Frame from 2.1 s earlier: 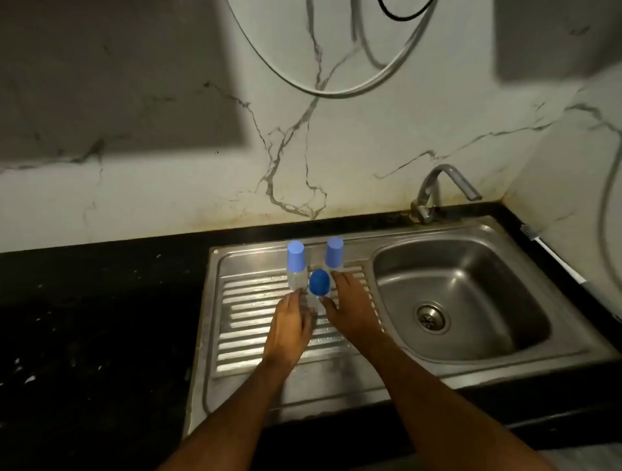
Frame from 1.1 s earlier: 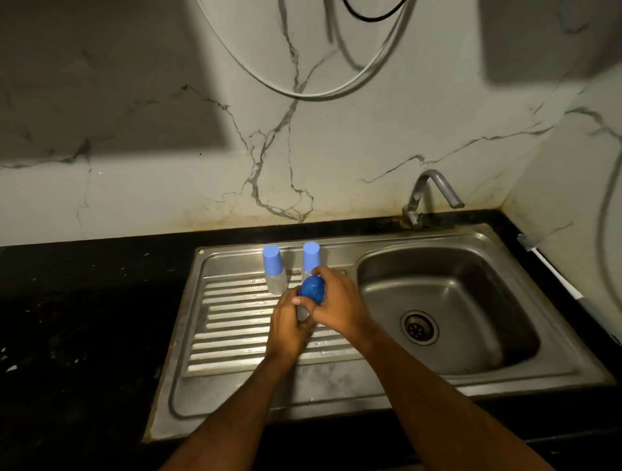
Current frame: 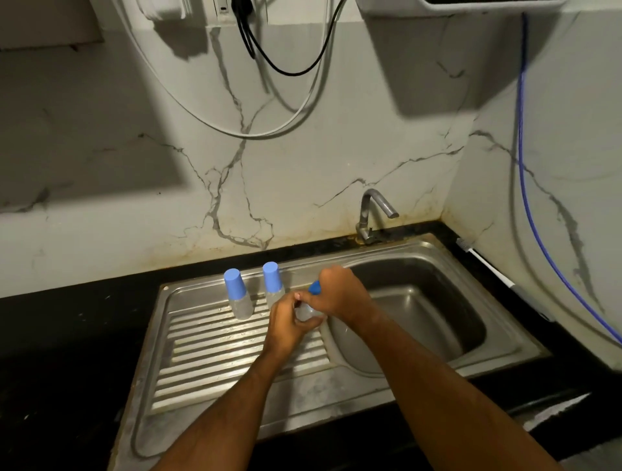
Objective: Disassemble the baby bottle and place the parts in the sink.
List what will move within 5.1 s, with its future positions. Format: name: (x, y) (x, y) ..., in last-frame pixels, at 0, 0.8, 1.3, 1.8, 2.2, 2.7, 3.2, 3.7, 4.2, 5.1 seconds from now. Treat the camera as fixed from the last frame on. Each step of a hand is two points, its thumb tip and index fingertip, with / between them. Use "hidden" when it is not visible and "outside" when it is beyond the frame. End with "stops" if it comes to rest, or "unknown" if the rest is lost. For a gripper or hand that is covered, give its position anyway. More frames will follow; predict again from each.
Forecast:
small clear baby bottle: (305, 310) (361, 283) (364, 293) (385, 302) (382, 303) (366, 288) (369, 287) (376, 288) (377, 292) (371, 289)
dark blue translucent cap: (316, 288) (371, 265) (378, 281) (401, 288) (412, 268) (408, 297) (417, 306) stops
bright blue screw ring: hidden hidden hidden (385, 296) (380, 294) (361, 274) (367, 276) (371, 276) (375, 275) (375, 282)
clear silicone nipple: hidden hidden hidden hidden (381, 285) (360, 266) (369, 268) (373, 268) stops
left hand: (325, 313)/(316, 302) (375, 285)/(365, 268) (377, 301)/(367, 284) (391, 309)/(385, 292) (387, 309)/(381, 296) (371, 287)/(357, 271) (376, 290)/(364, 277) (383, 291)/(369, 278) (387, 294)/(379, 282) (378, 291)/(371, 279)
right hand: (297, 293)/(324, 298) (360, 278)/(365, 268) (369, 292)/(374, 281) (378, 292)/(394, 288) (398, 279)/(390, 257) (406, 294)/(402, 286) (392, 281)/(394, 279) (364, 269)/(375, 278) (365, 276)/(377, 280) (366, 275)/(380, 272)

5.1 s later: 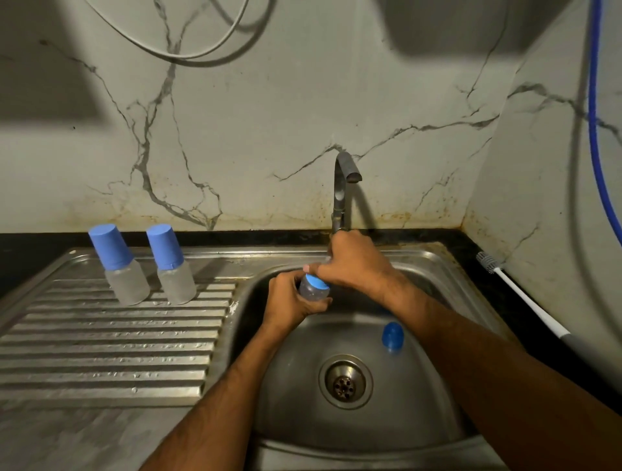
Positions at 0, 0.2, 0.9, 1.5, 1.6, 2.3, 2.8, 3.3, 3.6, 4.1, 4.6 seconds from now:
small clear baby bottle: (312, 293) (309, 290) (314, 292) (300, 311) (300, 316) (297, 330) stops
bright blue screw ring: (317, 282) (313, 276) (318, 274) (367, 310) (365, 312) (357, 307) (351, 308) (355, 297) (363, 300) (367, 296) (379, 315)
clear silicone nipple: (323, 265) (322, 265) (329, 266) hidden hidden hidden (352, 298) (354, 292) (357, 299) (352, 301) (348, 308)
left hand: (328, 302)/(321, 281) (327, 300)/(322, 280) (332, 307)/(325, 285) (309, 323)/(298, 303) (309, 331)/(296, 308) (326, 303)/(314, 289) (344, 301)/(352, 300) (354, 290)/(356, 286) (361, 296)/(363, 293) (350, 299)/(356, 293) (355, 312)/(350, 311)
right hand: (304, 268)/(329, 267) (311, 285)/(296, 255) (317, 282)/(315, 262) (364, 323)/(370, 302) (364, 324)/(367, 303) (358, 311)/(361, 298) (350, 316)/(351, 292) (354, 291)/(358, 283) (354, 300)/(364, 292) (367, 304)/(362, 293) (383, 310)/(387, 311)

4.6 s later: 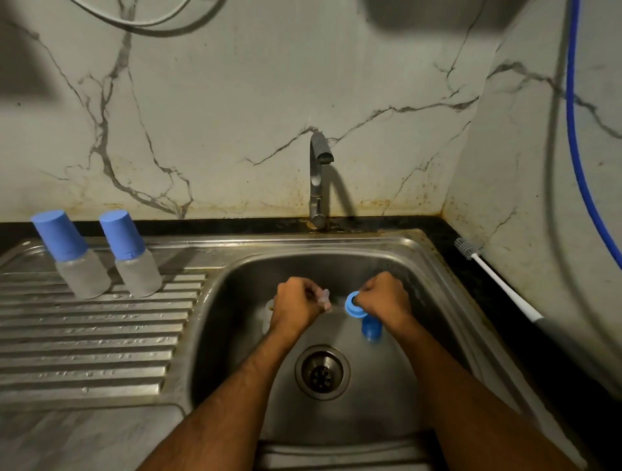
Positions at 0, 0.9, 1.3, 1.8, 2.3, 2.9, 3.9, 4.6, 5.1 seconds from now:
bright blue screw ring: (356, 304) (340, 323) (345, 321) stops
clear silicone nipple: (324, 297) hidden hidden hidden hidden hidden (319, 323) stops
frosted baby bottle: (139, 273) (139, 273) (139, 273) (139, 273) (139, 273) (182, 271) (306, 289) (295, 301) (294, 287)
periwinkle bottle cap: (121, 233) (121, 233) (121, 233) (121, 233) (121, 233) (169, 233) (319, 255) (340, 264) (379, 340)
periwinkle screw ring: hidden hidden hidden hidden hidden hidden hidden (299, 279) (294, 265)
clear silicone nipple: hidden hidden hidden hidden hidden hidden hidden (301, 264) (295, 251)
left hand: (331, 301)/(325, 300) (320, 315)/(315, 310) (325, 292)/(320, 287) (200, 299)/(196, 295) (136, 292)/(122, 285) (176, 282)/(167, 266) (320, 304)/(304, 276) (308, 322)/(300, 297) (311, 304)/(294, 274)
right hand: (360, 299)/(364, 300) (346, 306)/(341, 304) (344, 295)/(344, 290) (239, 289)/(241, 267) (140, 293)/(160, 253) (169, 280)/(185, 250) (297, 272)/(316, 258) (324, 270)/(328, 249) (387, 343)/(385, 330)

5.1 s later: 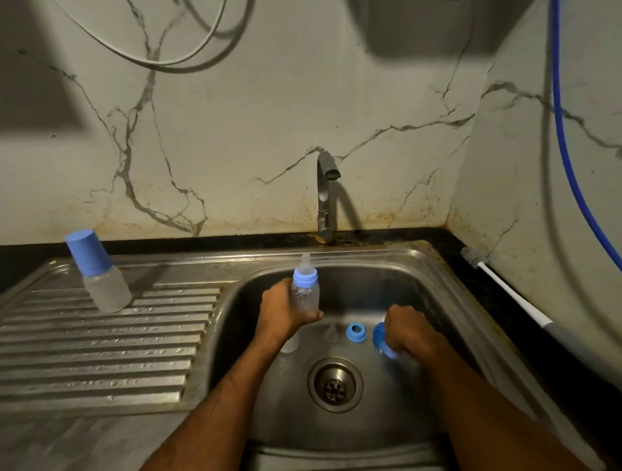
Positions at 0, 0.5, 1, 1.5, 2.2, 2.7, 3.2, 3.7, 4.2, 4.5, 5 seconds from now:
frosted baby bottle: (305, 298) (314, 298) (336, 305) (325, 313) (315, 304) (319, 306) (320, 309) (283, 321) (267, 382) (272, 387) (272, 387)
periwinkle bottle cap: (391, 348) (399, 364) stops
periwinkle screw ring: (305, 277) (324, 279) (351, 298) (337, 290) (330, 289) (332, 295) (334, 292) (343, 288) (341, 294) (341, 293) (334, 301)
clear silicone nipple: (306, 263) (332, 267) (342, 275) (353, 285) (344, 282) (350, 281) (348, 286) (360, 286) (358, 290) (357, 291) (344, 294)
left hand: (323, 314)/(305, 285) (330, 314)/(316, 280) (340, 324)/(340, 286) (335, 340)/(343, 314) (322, 329)/(324, 301) (325, 330)/(326, 297) (341, 330)/(328, 289) (290, 343)/(285, 309) (274, 381)/(267, 346) (285, 380)/(273, 341) (332, 293)/(337, 291)
right hand: (399, 353)/(397, 340) (367, 293)/(375, 294) (339, 276)/(351, 292) (326, 296)/(326, 289) (329, 301)/(326, 268) (324, 284)/(334, 270) (331, 307)/(324, 282) (339, 302)/(339, 279) (338, 308)/(338, 283) (337, 308)/(337, 284) (325, 314)/(331, 289)

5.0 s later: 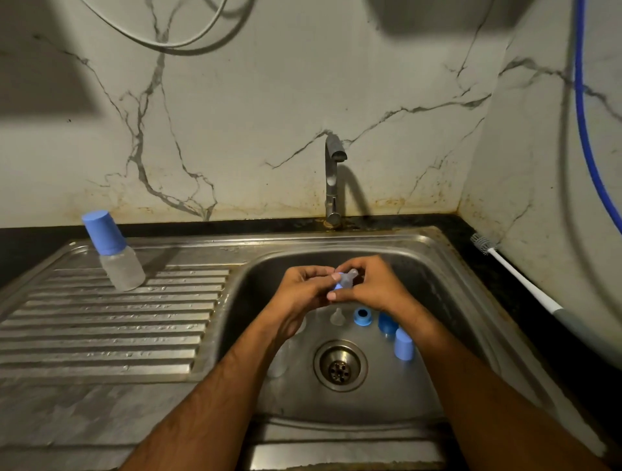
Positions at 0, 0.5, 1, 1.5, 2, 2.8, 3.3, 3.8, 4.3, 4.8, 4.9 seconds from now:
periwinkle screw ring: (339, 284) (337, 281) (340, 285) (341, 277) (335, 286) (334, 278) (340, 281) (338, 285) (342, 275) (356, 286) (364, 297)
clear silicone nipple: (349, 277) (338, 278) (338, 283) (336, 284) (333, 285) (333, 272) (337, 281) (333, 284) (330, 287) (330, 295) (330, 302)
left hand: (338, 275)/(342, 274) (333, 273)/(339, 265) (334, 280)/(338, 270) (341, 283)/(338, 267) (329, 278)/(327, 267) (329, 270)/(328, 260) (336, 279)/(333, 266) (330, 280)/(335, 284) (320, 293)/(328, 283) (331, 297)/(333, 291) (335, 306)/(334, 300)
right hand: (330, 296)/(336, 272) (346, 277)/(343, 275) (337, 281)/(343, 278) (336, 281)/(342, 278) (330, 292)/(329, 275) (334, 273)/(337, 269) (336, 278)/(342, 271) (334, 295)/(332, 279) (341, 278)/(339, 273) (354, 291)/(359, 285) (362, 304)/(367, 295)

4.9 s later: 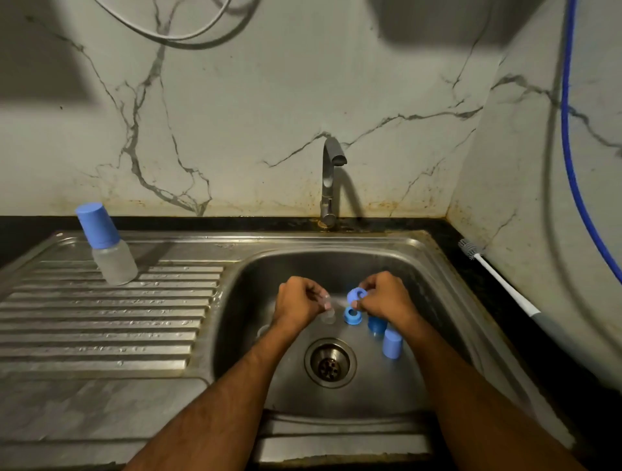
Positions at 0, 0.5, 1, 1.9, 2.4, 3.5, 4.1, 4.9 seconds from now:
periwinkle screw ring: (357, 297) (364, 332) (368, 344) hidden hidden hidden (371, 348) (371, 348)
clear silicone nipple: (324, 301) (335, 319) (344, 335) hidden hidden hidden (346, 334) hidden
frosted baby bottle: (116, 262) (116, 262) (116, 262) (116, 262) (116, 264) (245, 272) (320, 283) (321, 313)
periwinkle bottle cap: (98, 224) (98, 224) (98, 224) (98, 224) (97, 225) (238, 231) (319, 249) (370, 269)
left hand: (328, 306)/(327, 299) (343, 326)/(342, 318) (345, 330)/(344, 317) (146, 274)/(142, 268) (97, 278)/(75, 258) (252, 288)/(234, 258) (344, 292)/(319, 264) (324, 336)/(321, 306)
right hand: (354, 304)/(359, 295) (365, 329)/(367, 314) (369, 340)/(365, 321) (202, 272)/(216, 250) (109, 273)/(125, 237) (243, 278)/(256, 253) (321, 289)/(330, 265) (365, 281)/(362, 259)

